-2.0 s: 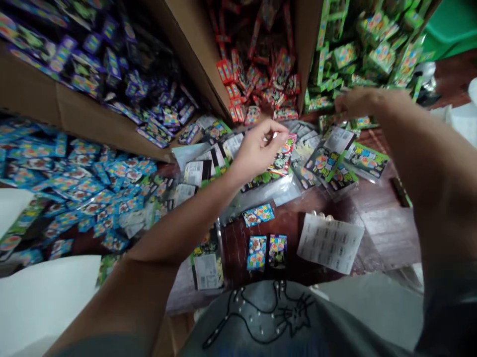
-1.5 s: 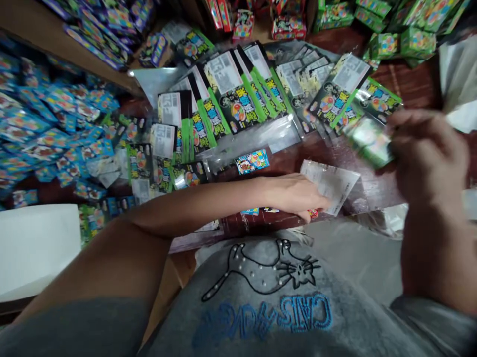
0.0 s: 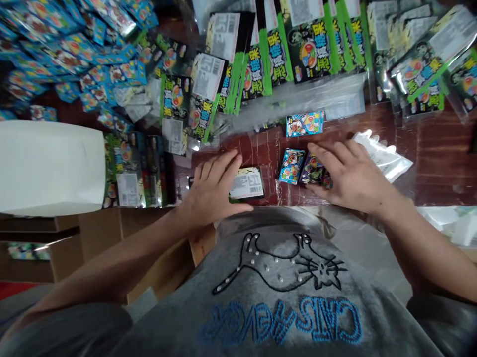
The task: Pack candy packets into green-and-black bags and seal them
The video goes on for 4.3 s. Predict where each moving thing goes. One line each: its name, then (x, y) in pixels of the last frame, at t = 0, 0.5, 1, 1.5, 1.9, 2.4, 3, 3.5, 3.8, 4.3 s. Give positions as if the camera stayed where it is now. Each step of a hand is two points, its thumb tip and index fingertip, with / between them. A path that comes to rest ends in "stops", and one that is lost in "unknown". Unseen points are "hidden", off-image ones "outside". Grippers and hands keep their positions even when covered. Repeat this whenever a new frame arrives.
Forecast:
blue candy packet: (291, 166) (296, 156) (286, 166) (267, 178) (276, 181) (278, 177) hidden hidden hidden hidden
purple candy packet: (312, 171) (319, 171) (300, 172) (281, 182) (289, 183) (296, 183) (290, 176) hidden hidden hidden
red candy packet: (328, 178) (333, 180) (328, 173) (328, 173) (328, 173) hidden hidden (331, 177) (312, 191) (283, 177)
green candy packet: (351, 185) (346, 187) (353, 177) (353, 177) (353, 177) (353, 177) (353, 177) (346, 181) (330, 195) (301, 177)
green-and-black bag: (231, 183) (224, 188) (231, 183) (227, 183) (236, 182) (242, 179) (250, 177) (247, 177) (254, 184) (246, 178)
left hand: (250, 202)/(246, 156) (305, 198)/(307, 154) (242, 202)/(235, 166) (239, 199)/(233, 164) (244, 199)/(242, 164) (248, 198)/(246, 163) (259, 197)/(257, 160) (254, 195)/(254, 160) (260, 204)/(259, 165) (255, 196)/(253, 162)
right hand: (309, 186)/(309, 146) (333, 152)/(328, 147) (283, 184)/(284, 149) (270, 202)/(261, 167) (276, 197)/(270, 170) (294, 199)/(294, 166) (287, 199)/(284, 163) (328, 204)/(327, 166) (310, 211)/(304, 174) (294, 209)/(294, 151)

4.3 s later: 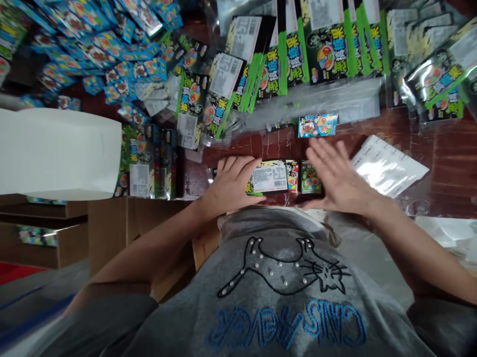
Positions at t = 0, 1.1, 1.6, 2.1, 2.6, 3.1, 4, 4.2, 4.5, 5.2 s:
green-and-black bag: (253, 177) (300, 184) (309, 191) (317, 195) (334, 203) (333, 203) (325, 204) (308, 188) (303, 151) (300, 186)
white sticker sheet: (388, 169) (388, 169) (388, 169) (388, 169) (388, 169) (379, 171) (399, 163) stops
left hand: (261, 196)/(262, 161) (295, 164)/(297, 133) (299, 156)/(301, 156) (322, 164)/(315, 164) (350, 180)/(344, 178) (359, 174)/(354, 176) (344, 183)/(336, 174) (310, 152)/(290, 144) (268, 183)/(250, 143) (288, 183)/(282, 146)
right hand: (301, 210)/(305, 151) (323, 167)/(327, 150) (330, 173)/(336, 163) (340, 167)/(339, 168) (373, 192)/(363, 194) (394, 147)/(386, 149) (345, 178)/(367, 137) (352, 177)/(391, 124) (339, 171)/(377, 138) (323, 171)/(391, 132)

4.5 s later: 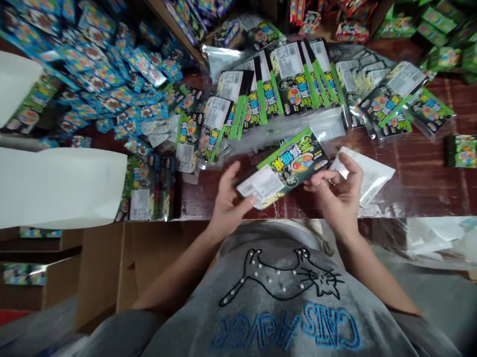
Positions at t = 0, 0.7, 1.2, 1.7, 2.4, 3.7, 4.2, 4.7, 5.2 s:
green-and-black bag: (283, 169) (286, 197) (281, 205) (283, 207) (287, 209) (147, 193) (127, 184) stops
green-and-black bag: (188, 141) (188, 141) (188, 141) (188, 141) (188, 141) (197, 148) (225, 148) (218, 159) (228, 160)
green-and-black bag: (214, 129) (214, 129) (214, 129) (214, 129) (214, 129) (214, 129) (233, 135) (226, 137) (226, 137)
left hand: (256, 198)/(238, 166) (273, 197)/(265, 166) (269, 184)/(268, 173) (278, 181)/(276, 181) (283, 190)/(279, 188) (127, 145)/(128, 140) (245, 156)/(210, 124) (215, 151)/(199, 137) (232, 161)/(233, 161)
right hand: (314, 183)/(340, 154) (300, 184)/(344, 150) (297, 186)/(327, 143) (292, 185)/(313, 135) (306, 192)/(301, 169) (215, 150)/(206, 157) (247, 144)/(237, 140) (202, 136)/(209, 126) unknown

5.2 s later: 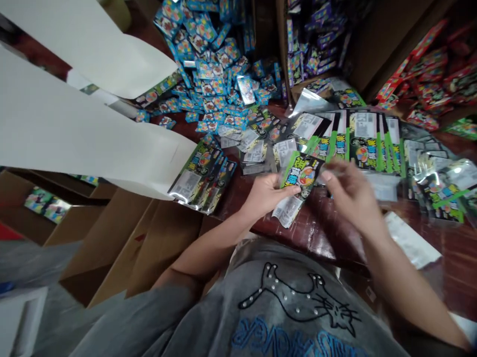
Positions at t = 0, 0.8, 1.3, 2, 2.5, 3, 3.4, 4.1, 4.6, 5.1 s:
green-and-black bag: (297, 186) (295, 193) (281, 188) stops
blue candy packet: hidden hidden hidden (297, 146) (333, 225) (334, 224) (328, 224) (331, 218) stops
purple candy packet: hidden hidden hidden (372, 205) (348, 235) (335, 232) (343, 226) stops
red candy packet: hidden hidden hidden hidden hidden hidden hidden hidden (462, 224) (407, 261)
green candy packet: hidden hidden hidden hidden hidden hidden hidden hidden (440, 261) (413, 264)
left hand: (304, 190)/(296, 187) (282, 174)/(282, 189) (238, 111)/(247, 102) (298, 147)/(301, 129) (329, 217)/(343, 211) (323, 231)/(346, 209) (312, 229)/(326, 222) (446, 111)/(446, 95) (415, 244)/(403, 244) (372, 258)/(407, 238)

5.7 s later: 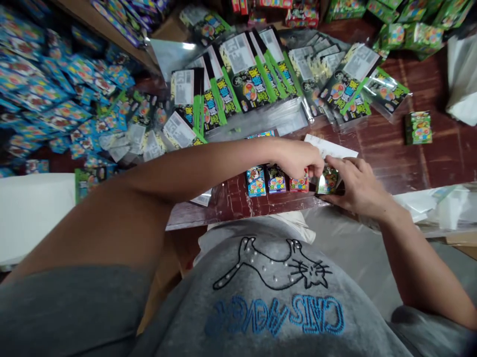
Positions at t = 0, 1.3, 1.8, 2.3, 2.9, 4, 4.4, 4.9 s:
green-and-black bag: (201, 197) (212, 207) (213, 206) (218, 204) (223, 202) (232, 194) (230, 195) (236, 196)
blue candy packet: (256, 181) (249, 201) (253, 186) (251, 199) hidden hidden hidden hidden
purple candy packet: (277, 179) (266, 201) (270, 190) (264, 199) (261, 190) hidden hidden hidden
red candy packet: (300, 180) (256, 181) (256, 181) (256, 181) hidden (279, 175) (255, 196) hidden
green candy packet: (329, 178) (294, 183) (294, 183) (294, 183) (294, 183) (299, 180) (302, 183) (305, 185)
left hand: (298, 170)/(317, 180) (238, 220)/(232, 183) (237, 218)/(233, 185) (240, 217)/(237, 184) (243, 215)/(241, 183) (252, 208)/(254, 176) (251, 210)/(251, 177) (255, 210)/(256, 182)
right hand: (321, 194)/(325, 159) (257, 216)/(246, 193) (257, 206)/(249, 179) (266, 224)/(256, 178) (267, 204)/(258, 177) (283, 192)/(288, 154) (270, 210)/(260, 181) (309, 200)/(306, 168)

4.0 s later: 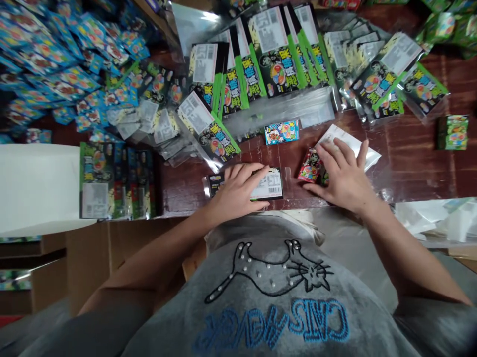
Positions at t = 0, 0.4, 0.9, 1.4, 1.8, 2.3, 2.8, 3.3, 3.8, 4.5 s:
white sticker sheet: (349, 149) (349, 149) (349, 149) (349, 149) (349, 149) (349, 149) (349, 149) (349, 149) (339, 159) (348, 157)
green-and-black bag: (246, 184) (246, 185) (250, 186) (252, 185) (271, 186) (274, 190) (279, 191) (293, 190) (311, 194) (308, 195)
red candy packet: (310, 167) (287, 187) hidden hidden hidden hidden hidden hidden hidden hidden
green candy packet: (325, 176) (326, 179) (327, 182) (289, 180) hidden hidden hidden hidden hidden hidden
left hand: (265, 201)/(272, 168) (265, 203)/(270, 168) (269, 203)/(274, 174) (273, 199)/(274, 165) (269, 166)/(265, 134) (264, 165)/(262, 159) (275, 164)/(273, 166) (297, 172)/(293, 168) (326, 170)/(322, 169) (319, 172)/(317, 169)
right hand: (301, 188)/(312, 147) (287, 205)/(280, 173) (328, 198)/(329, 164) (293, 201)/(285, 160) (290, 167)/(288, 152) (289, 170)/(290, 156) (293, 166)/(295, 169) (318, 168)/(316, 176) (337, 125)/(332, 127) (326, 174)/(332, 138)

